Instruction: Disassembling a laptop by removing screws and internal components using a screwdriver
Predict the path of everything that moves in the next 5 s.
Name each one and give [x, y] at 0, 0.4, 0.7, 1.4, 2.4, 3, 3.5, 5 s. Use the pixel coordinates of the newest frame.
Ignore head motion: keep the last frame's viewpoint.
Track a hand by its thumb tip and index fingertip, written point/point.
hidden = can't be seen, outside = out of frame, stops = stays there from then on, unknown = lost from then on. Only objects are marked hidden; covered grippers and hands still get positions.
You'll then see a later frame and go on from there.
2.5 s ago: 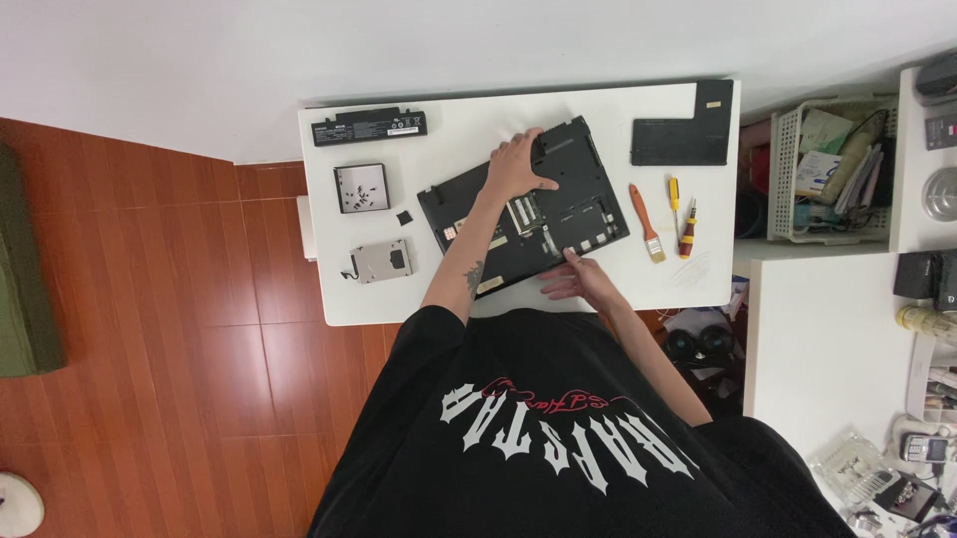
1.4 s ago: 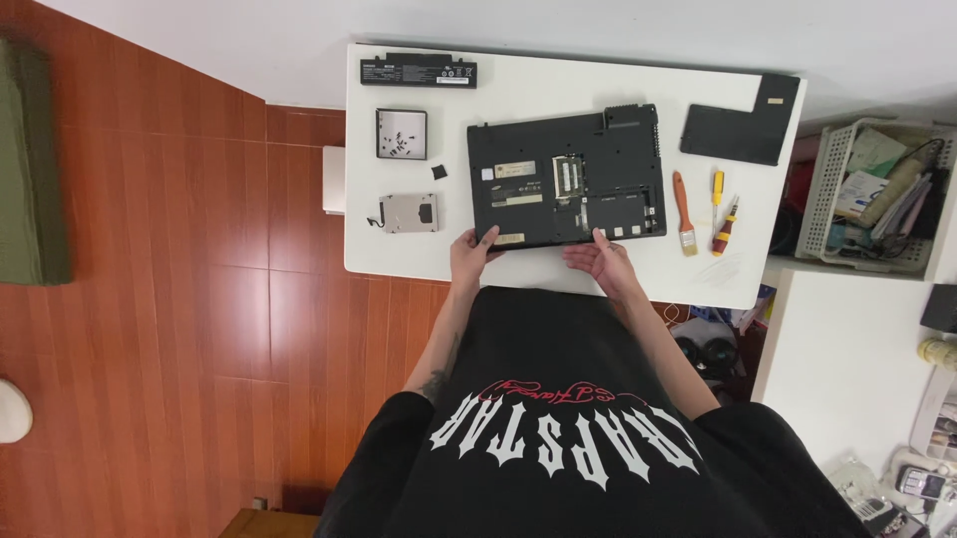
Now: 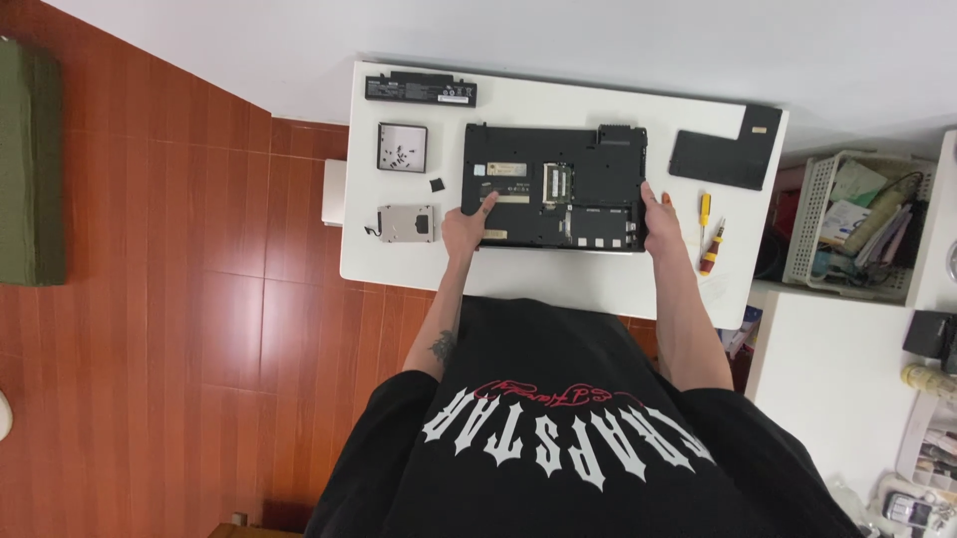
left hand: [492, 195]/[474, 224] [492, 196]/[475, 227] [492, 194]/[474, 226] [490, 198]/[475, 223] [482, 193]/[470, 198] [475, 192]/[476, 192] [501, 200]/[493, 206] [488, 203]/[478, 223]
right hand: [634, 177]/[659, 193] [635, 166]/[632, 174] [634, 168]/[629, 178] [647, 149]/[626, 167] [609, 155]/[630, 173] [620, 151]/[650, 166] [620, 154]/[643, 173] [628, 142]/[653, 141]

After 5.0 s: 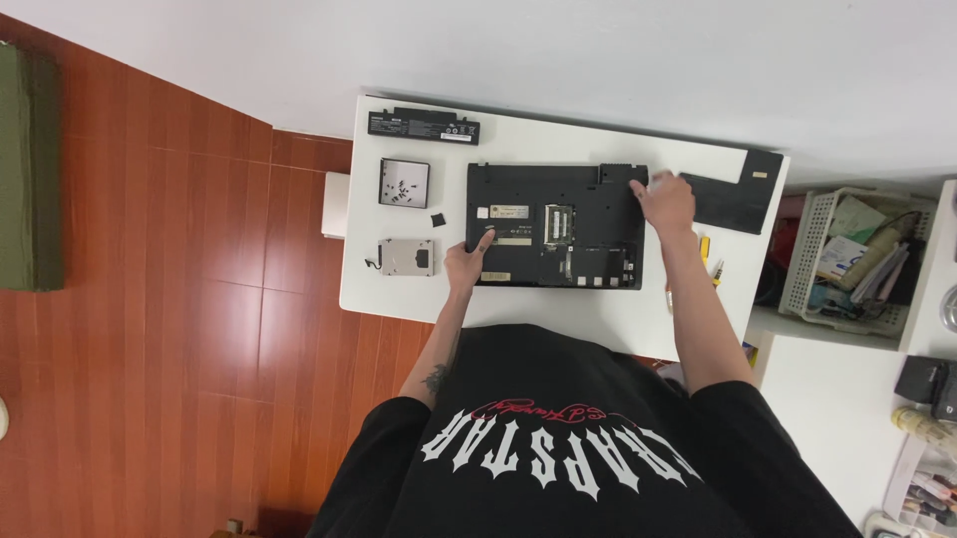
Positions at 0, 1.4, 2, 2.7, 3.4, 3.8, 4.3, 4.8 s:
left hand: [489, 236]/[478, 253] [548, 191]/[544, 172] [493, 175]/[478, 178] [499, 184]/[481, 170] [530, 254]/[479, 198] [530, 275]/[490, 211] stops
right hand: [631, 182]/[656, 181] [615, 194]/[651, 180] [626, 191]/[647, 194] [621, 196]/[641, 190] [592, 286]/[653, 253] [580, 281]/[650, 254] stops

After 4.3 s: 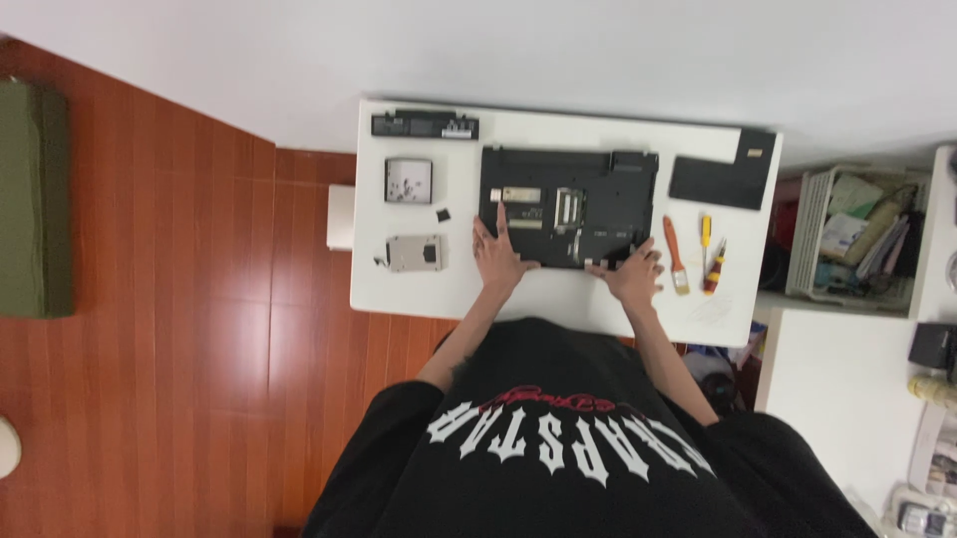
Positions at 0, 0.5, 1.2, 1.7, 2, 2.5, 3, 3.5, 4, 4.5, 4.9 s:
red and yellow screwdriver: [715, 269] [715, 269] [715, 269] [715, 269] [734, 266] [693, 259] [692, 261] [669, 262] [616, 281] stops
left hand: [537, 266]/[496, 205] [534, 264]/[489, 203] [523, 263]/[485, 201] [502, 261]/[479, 203] [504, 262]/[477, 206] [508, 263]/[477, 212] [511, 263]/[476, 216] [468, 221]/[447, 204] [391, 191]/[391, 187] [397, 188]/[396, 186] [413, 192]/[407, 189]
right hand: [587, 270]/[655, 239] [583, 265]/[651, 236] [642, 265]/[647, 251] [724, 265]/[734, 261] [729, 269]/[739, 268] [684, 259]/[699, 259] [688, 259]/[700, 255] [656, 258]/[668, 255] [607, 285]/[615, 276] stops

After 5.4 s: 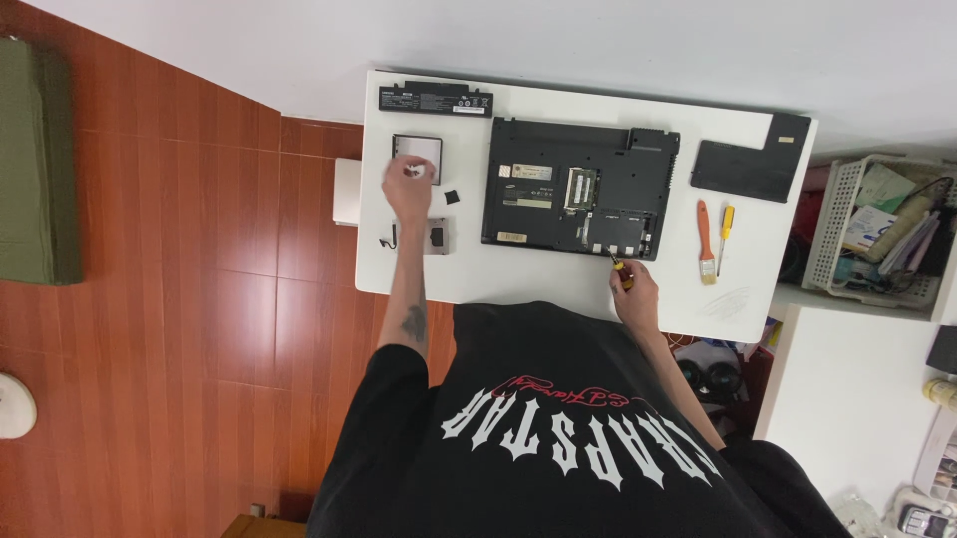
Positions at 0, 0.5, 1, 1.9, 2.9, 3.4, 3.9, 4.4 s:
red and yellow screwdriver: [622, 272] [596, 256] [593, 262] [593, 220] [574, 201] [576, 196] [567, 200] [566, 196]
left hand: [431, 168]/[426, 167] [552, 232]/[555, 227] [554, 242]/[556, 235] [543, 231]/[540, 218] [523, 236]/[521, 229] stops
right hand: [613, 273]/[620, 263] [582, 257]/[588, 240] [584, 262]/[588, 244] [591, 227]/[594, 218] [575, 208]/[575, 202] [575, 203]/[576, 196] [568, 196]/[577, 181] [568, 201]/[574, 179]

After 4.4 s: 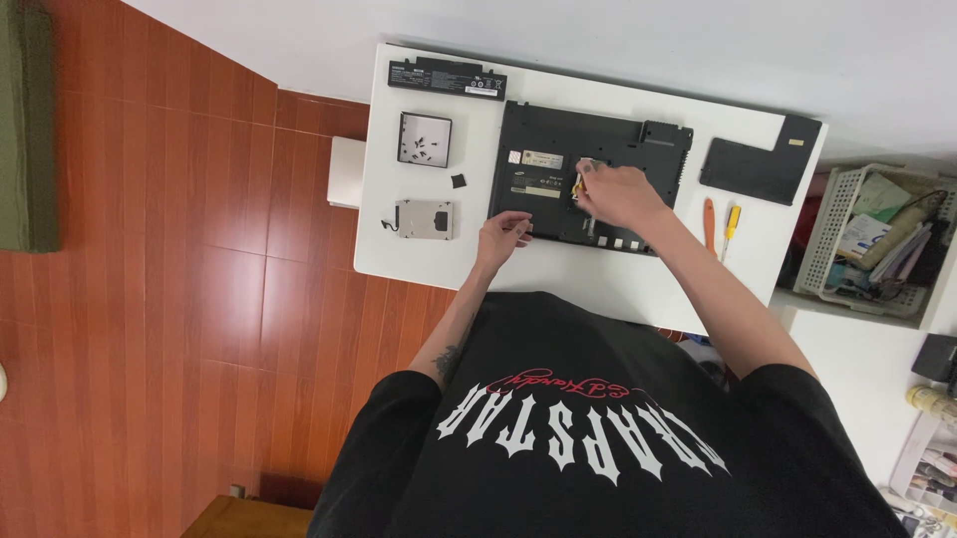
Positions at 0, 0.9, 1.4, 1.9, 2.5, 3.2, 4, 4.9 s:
red and yellow screwdriver: [579, 185] [577, 189] [577, 185] [575, 184] [582, 180] [585, 183] [583, 182] [607, 220]
left hand: [527, 224]/[531, 217] [514, 225]/[496, 202] [515, 241]/[487, 196] [514, 237]/[488, 195] [434, 153]/[431, 145] [441, 153]/[438, 152] [437, 151]/[435, 142] [484, 188]/[486, 179]
right hand: [582, 190]/[588, 168] [570, 198]/[582, 180] [574, 191]/[582, 169] [572, 189]/[584, 175] [581, 197]/[584, 176] [580, 198]/[588, 181] [578, 191]/[587, 173] [616, 220]/[616, 217]

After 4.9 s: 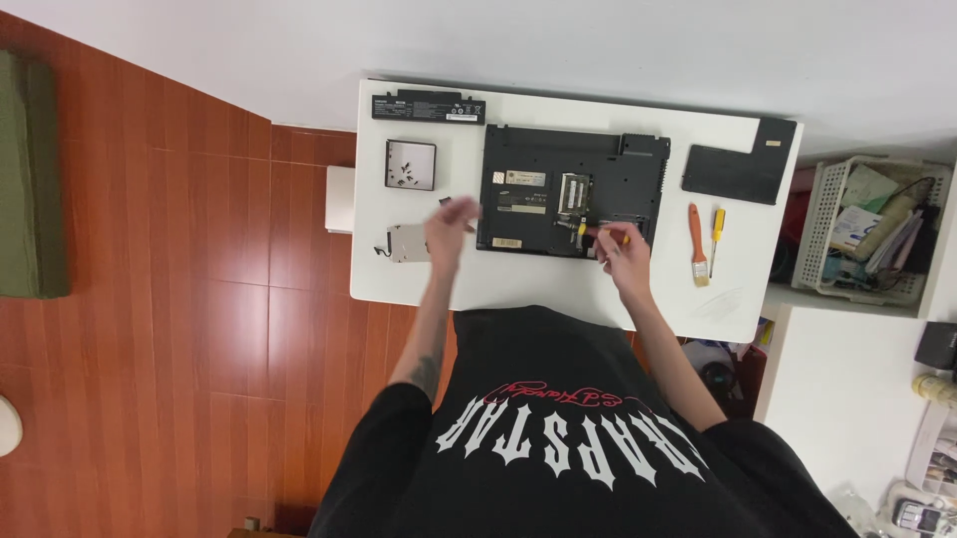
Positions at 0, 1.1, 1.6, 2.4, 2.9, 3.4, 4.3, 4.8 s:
red and yellow screwdriver: [594, 232] [583, 209] [578, 210] [563, 234] [563, 242] [577, 243] [587, 240] [596, 236]
left hand: [472, 209]/[473, 200] [505, 256]/[500, 250] [507, 248]/[502, 245] [527, 222]/[531, 223] [529, 228]/[532, 230] [539, 223]/[543, 229] [553, 215]/[556, 216] [560, 217]/[562, 212]
right hand: [602, 231]/[602, 228] [581, 214]/[586, 206] [579, 217]/[579, 209] [564, 234]/[565, 226] [567, 248]/[567, 237] [580, 249]/[582, 238] [591, 245]/[592, 236] [600, 243]/[601, 230]

